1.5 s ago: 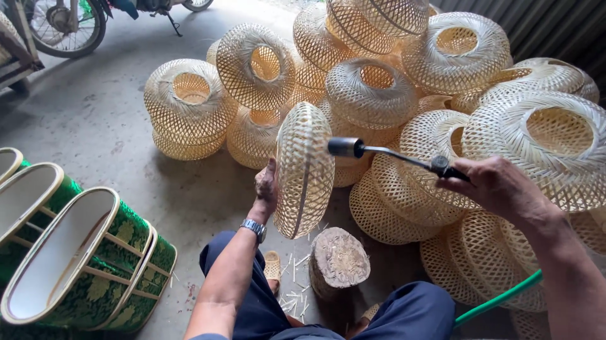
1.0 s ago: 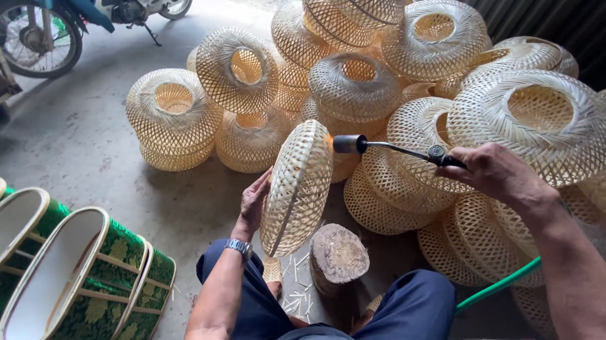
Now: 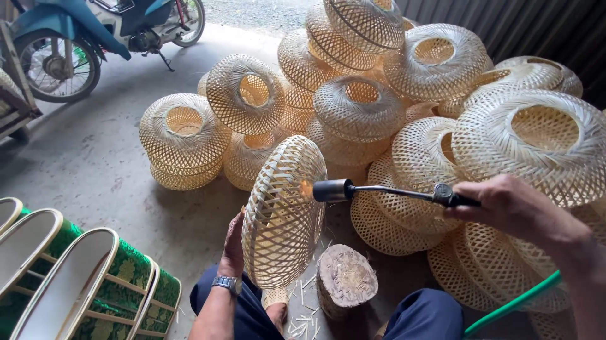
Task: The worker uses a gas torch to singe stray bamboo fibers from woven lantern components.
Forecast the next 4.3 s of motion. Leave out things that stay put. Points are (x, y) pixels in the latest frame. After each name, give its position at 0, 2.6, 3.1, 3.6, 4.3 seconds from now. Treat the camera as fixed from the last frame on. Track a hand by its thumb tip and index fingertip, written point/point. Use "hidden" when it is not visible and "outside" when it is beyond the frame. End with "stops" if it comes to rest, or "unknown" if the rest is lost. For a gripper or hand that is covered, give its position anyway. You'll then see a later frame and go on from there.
woven bamboo lantern shade: (284, 212) hidden hidden (263, 189) (255, 186)
gas torch with green hose: (398, 192) (417, 163) (396, 176) (376, 164) (381, 185)
right hand: (446, 212)/(453, 203) (455, 181)/(454, 174) (436, 196)/(436, 191) (414, 184)/(421, 180) (417, 207)/(424, 204)

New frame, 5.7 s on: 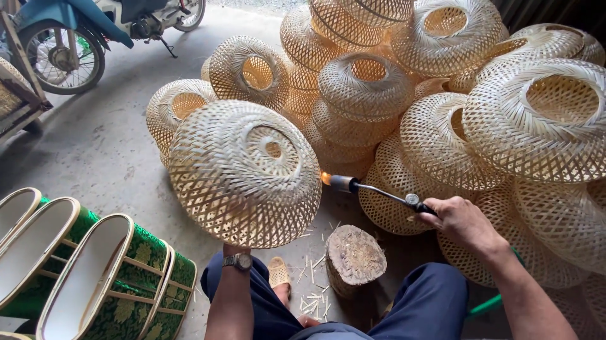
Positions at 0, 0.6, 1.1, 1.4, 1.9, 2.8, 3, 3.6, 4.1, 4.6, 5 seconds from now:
woven bamboo lantern shade: (245, 174) (241, 180) (258, 191) (272, 189) (271, 191) (260, 191) (261, 191) (261, 187) (252, 179) (260, 187) (266, 194)
gas torch with green hose: (385, 194) (383, 187) (391, 153) (364, 150) (360, 173) (356, 203) (355, 177) (355, 200) (355, 216) (361, 210) (355, 188)
left hand: (223, 231)/(241, 217) (215, 242)/(237, 228) (225, 220)/(246, 210) (228, 221)/(248, 213) (228, 229)/(246, 216) (220, 211)/(236, 200) (223, 221)/(240, 211) (222, 213)/(240, 205) (218, 214)/(235, 206) (221, 206)/(235, 201) (221, 209)/(237, 206)
right hand: (418, 216)/(420, 212) (416, 217)/(416, 213) (428, 180)/(422, 178) (413, 174)/(410, 164) (400, 197)/(404, 189) (393, 228)/(398, 216) (389, 201)/(400, 197) (394, 230)/(398, 225) (395, 245)/(397, 238) (397, 234)/(394, 227) (397, 218)/(402, 212)

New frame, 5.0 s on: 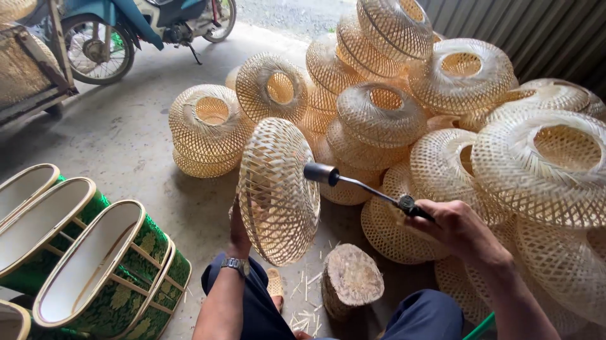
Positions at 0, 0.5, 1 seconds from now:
woven bamboo lantern shade: (279, 191) (287, 201) (286, 199)
gas torch with green hose: (371, 190) (384, 150) (401, 160)
left hand: (236, 199)/(250, 199) (245, 199)/(261, 201) (237, 216)/(258, 207)
right hand: (408, 221)/(413, 218) (422, 180)/(426, 170) (437, 188)/(444, 180)

